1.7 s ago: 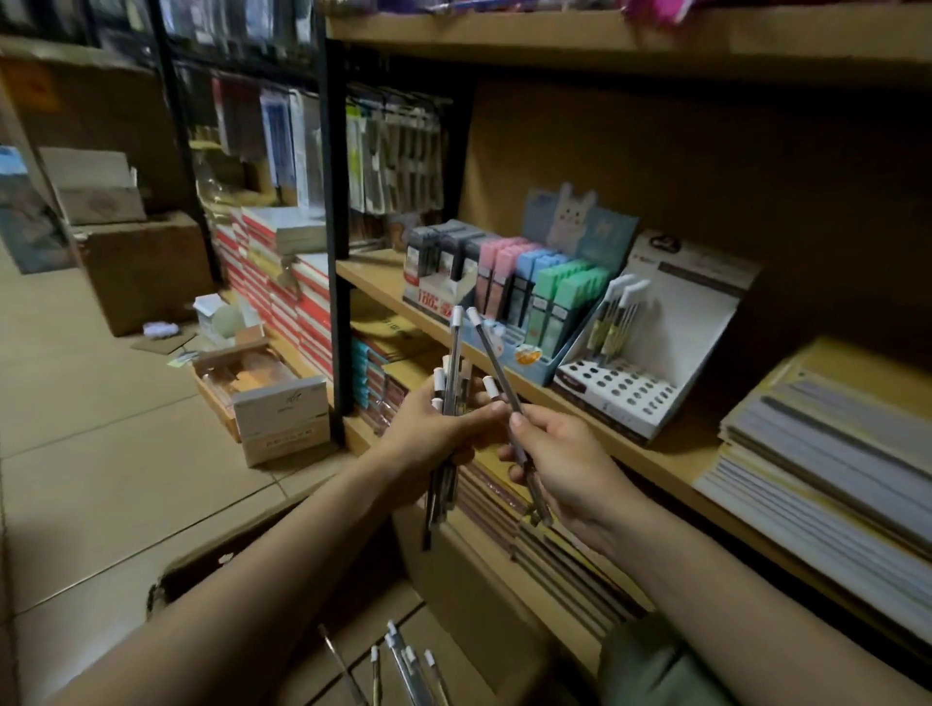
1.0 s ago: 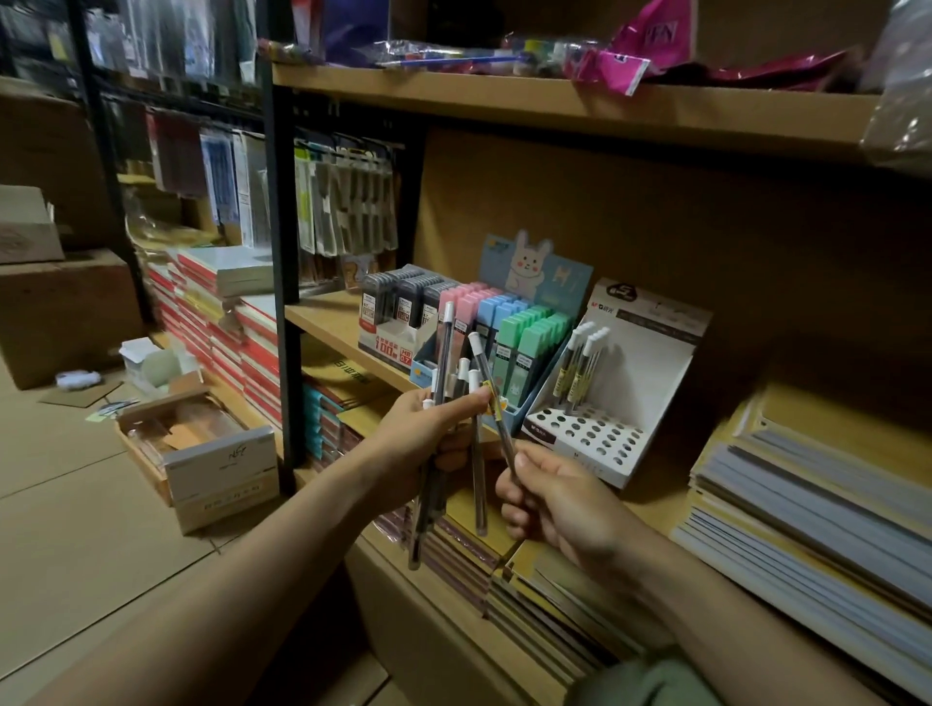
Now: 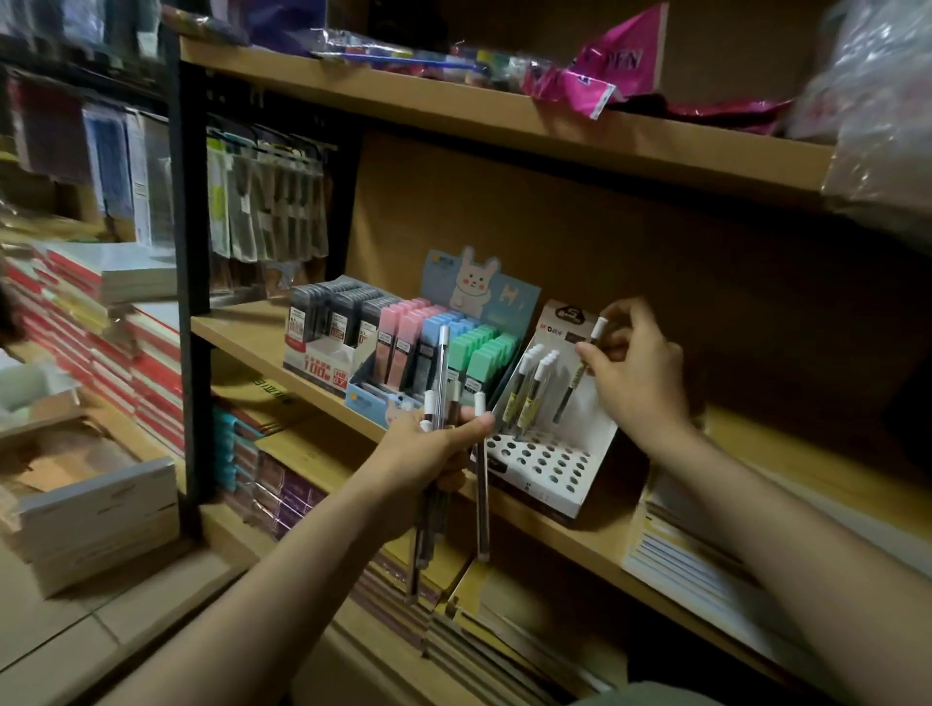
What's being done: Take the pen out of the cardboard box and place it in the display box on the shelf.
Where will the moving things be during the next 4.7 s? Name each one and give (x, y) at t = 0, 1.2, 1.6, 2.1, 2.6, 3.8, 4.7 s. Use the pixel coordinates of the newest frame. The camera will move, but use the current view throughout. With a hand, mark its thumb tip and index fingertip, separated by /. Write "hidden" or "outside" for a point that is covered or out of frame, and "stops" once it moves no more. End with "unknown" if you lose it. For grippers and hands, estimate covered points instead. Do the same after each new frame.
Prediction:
white-capped pen: (580, 370) (553, 396) hidden hidden hidden hidden hidden
white-capped pen: (482, 477) (478, 481) (478, 459) (563, 390) (558, 389) hidden hidden
white-capped pen: (440, 396) (448, 397) (450, 388) (436, 406) (430, 412) (504, 383) (559, 392)
left hand: (492, 424)/(483, 432) (500, 433)/(490, 428) (494, 431)/(487, 425) (478, 416)/(470, 428) (473, 418)/(465, 431) (491, 395)/(478, 439) (457, 406)/(452, 424)
right hand: (574, 342)/(598, 318) (557, 362)/(563, 337) (499, 396)/(490, 391) (585, 339)/(576, 325) (576, 344)/(575, 326) (530, 346)/(523, 326) (567, 369)/(562, 339)

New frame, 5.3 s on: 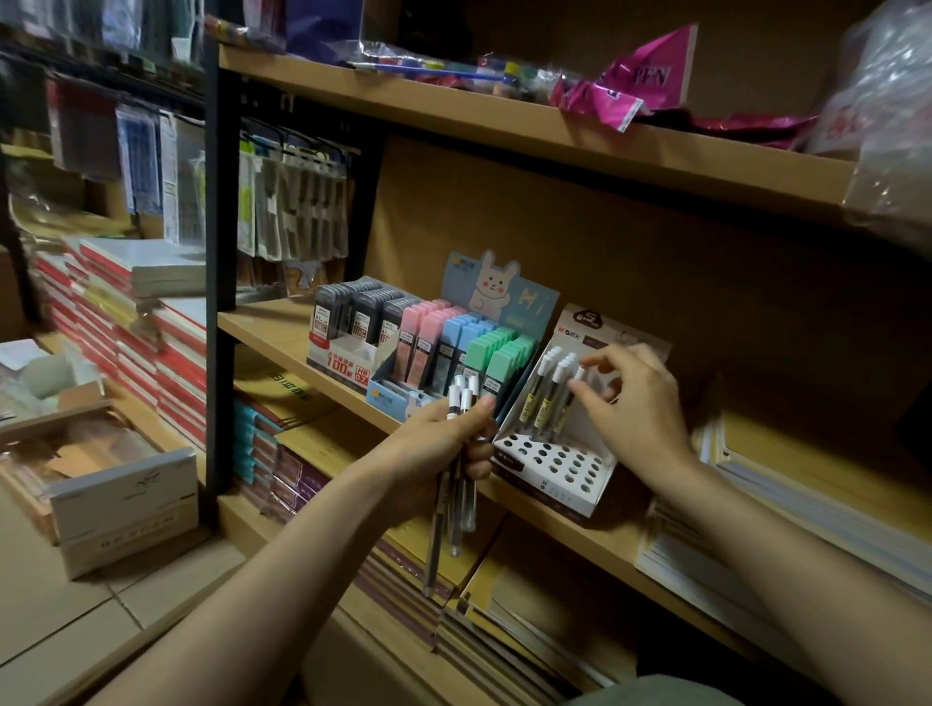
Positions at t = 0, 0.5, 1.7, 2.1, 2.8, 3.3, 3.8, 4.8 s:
bunch of white-capped pens: (457, 469) (439, 430) (468, 457) (455, 466) (477, 456) (493, 459) (492, 454) (490, 466)
white-capped pen: hidden hidden (521, 442) (578, 386) (567, 396) (563, 407) hidden hidden
left hand: (498, 398)/(493, 414) (448, 356)/(450, 374) (529, 438)/(522, 451) (493, 425)/(499, 423) (505, 424)/(524, 413) (526, 429)/(546, 426) (525, 418)/(551, 419) (536, 449)/(542, 454)
right hand: (572, 380)/(580, 366) (436, 493)/(427, 490) (525, 398)/(523, 365) (589, 356)/(594, 329) (577, 365)/(580, 340) (567, 390)/(572, 360) (598, 353)/(601, 330) (602, 351)/(604, 346)

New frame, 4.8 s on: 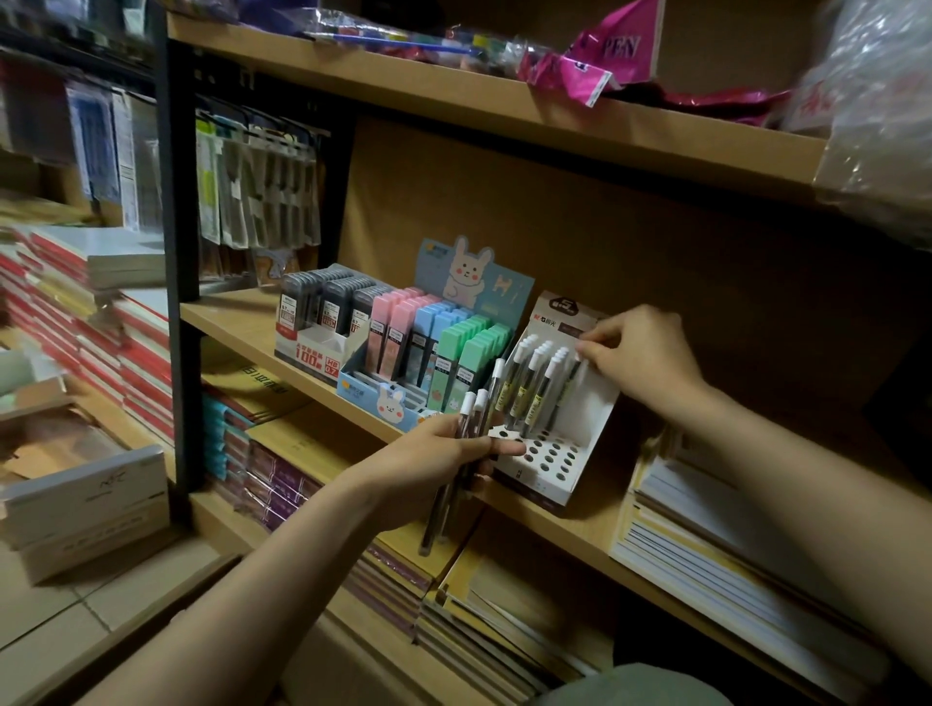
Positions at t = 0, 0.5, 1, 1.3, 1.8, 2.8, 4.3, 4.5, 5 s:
white-capped pen: (486, 416) (497, 401) (526, 403) (579, 374) (569, 380) (560, 397) hidden hidden hidden
white-capped pen: hidden hidden hidden hidden hidden hidden (448, 455) (463, 448) (482, 441)
left hand: (507, 441)/(515, 445) (499, 429)/(525, 415) (500, 422)/(526, 411) (481, 419)/(488, 428) (487, 428)/(507, 431) (493, 421)/(519, 418) (473, 449)/(494, 410) (473, 447)/(496, 416) (503, 453)/(505, 436)
right hand: (576, 339)/(579, 333) (571, 356)/(568, 346) (539, 360)/(535, 330) (584, 344)/(595, 316) (572, 353)/(587, 337) (565, 362)/(565, 358) (570, 351)/(566, 342) (566, 356)/(566, 352) (572, 353)/(568, 338)

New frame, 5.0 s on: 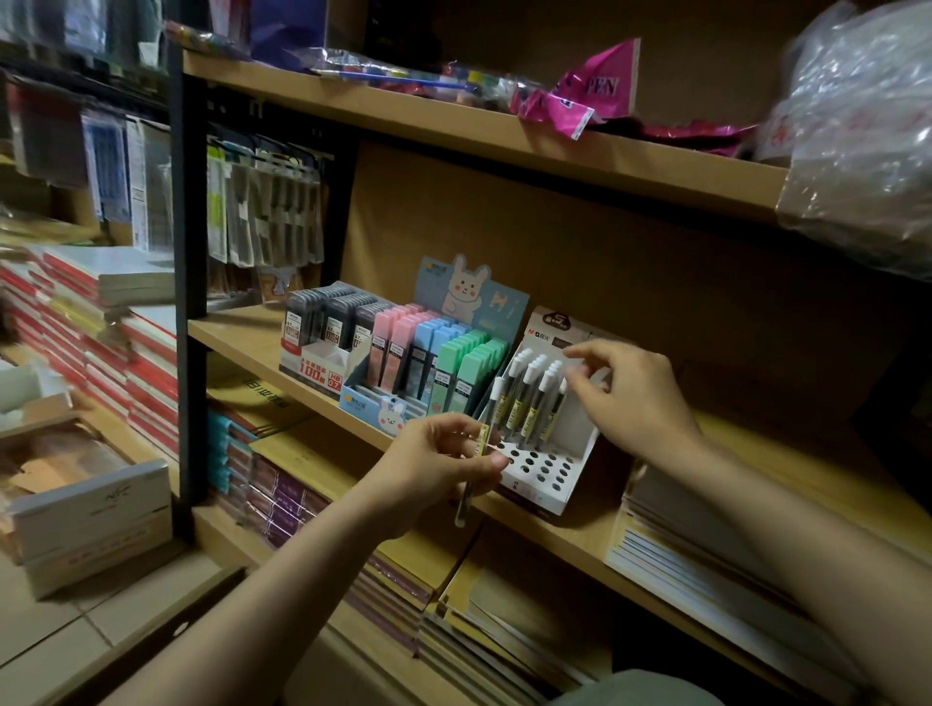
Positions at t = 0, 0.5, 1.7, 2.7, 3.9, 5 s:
white-capped pen: (479, 451) (521, 411) (550, 413) hidden hidden hidden
small bunch of white-capped pens: hidden hidden hidden outside outside (447, 496)
left hand: (500, 462)/(501, 446) (529, 467)/(518, 434) (509, 509)/(534, 460) outside outside (465, 494)/(469, 507)
right hand: (565, 366)/(561, 351) (526, 396)/(537, 372) (553, 371)/(563, 374) outside outside (532, 469)/(550, 386)

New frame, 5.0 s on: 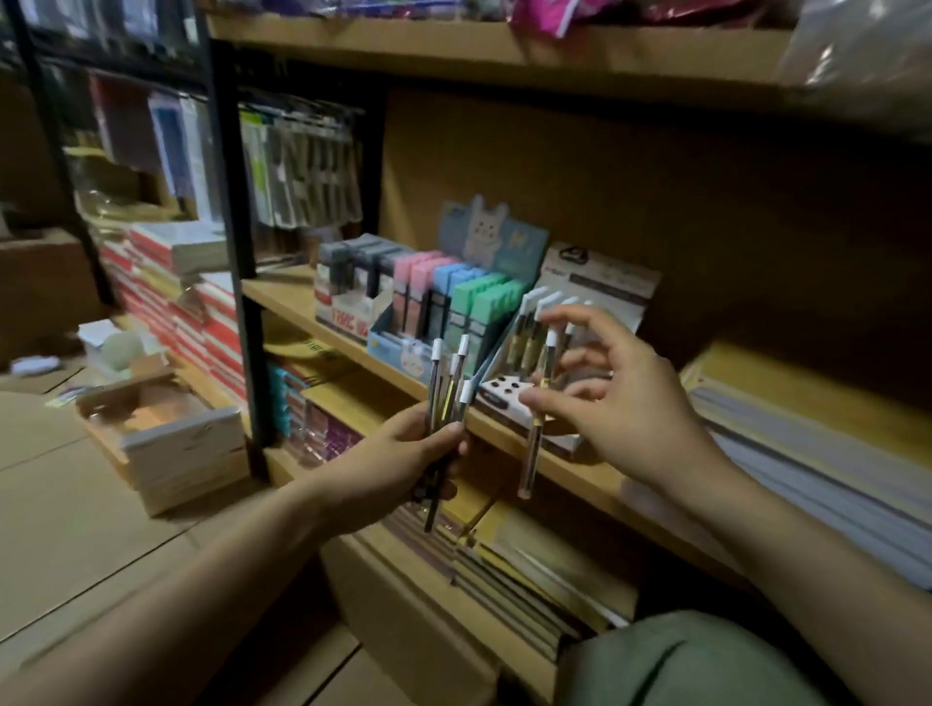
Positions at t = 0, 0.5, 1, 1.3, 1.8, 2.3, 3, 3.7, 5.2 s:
small bunch of white-capped pens: (446, 425) (489, 380) (484, 387) (485, 387) (485, 388) (497, 396) (503, 389) (488, 382) (484, 376)
white-capped pen: (539, 415) (587, 327) (589, 327) (582, 335) (581, 346) (584, 347) hidden hidden hidden
white-capped pen: hidden hidden hidden hidden hidden hidden (535, 367) (592, 336) hidden
left hand: (465, 424)/(469, 438) (502, 383)/(509, 380) (499, 385)/(506, 383) (501, 386)/(506, 382) (500, 388)/(504, 387) (515, 390)/(526, 402) (524, 398)/(534, 410) (503, 383)/(513, 398) (501, 382)/(523, 382)
right hand: (518, 396)/(536, 312) (571, 321)/(591, 262) (601, 291)/(599, 271) (595, 303)/(596, 285) (590, 305)/(598, 291) (596, 295)/(598, 281) (545, 327)/(545, 306) (598, 309)/(595, 289) (590, 305)/(590, 271)

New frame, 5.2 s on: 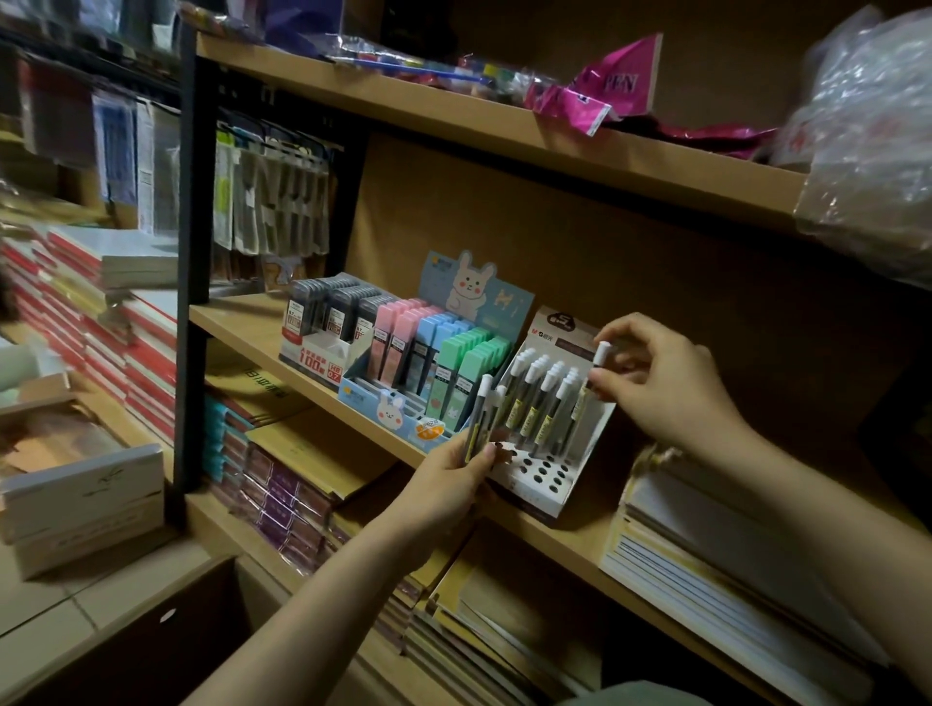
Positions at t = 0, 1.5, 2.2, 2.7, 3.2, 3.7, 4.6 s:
small bunch of white-capped pens: (478, 437) (477, 440) (462, 444) (472, 458) (472, 459) (494, 456) (519, 451)
white-capped pen: (582, 399) (570, 414) hidden hidden hidden hidden hidden
white-capped pen: hidden hidden (577, 404) (573, 412) (566, 420) (563, 426) (567, 430)
left hand: (496, 445)/(516, 446) (488, 446)/(509, 448) (482, 438)/(497, 448) (484, 450)/(502, 453) (486, 454)/(500, 449) (512, 453)/(529, 458) (533, 452)/(557, 458)
right hand: (587, 374)/(590, 342) (579, 387)/(577, 378) (586, 366)/(586, 347) (583, 378)/(582, 361) (576, 387)/(574, 367) (571, 380)/(576, 367) (571, 373)/(574, 346)

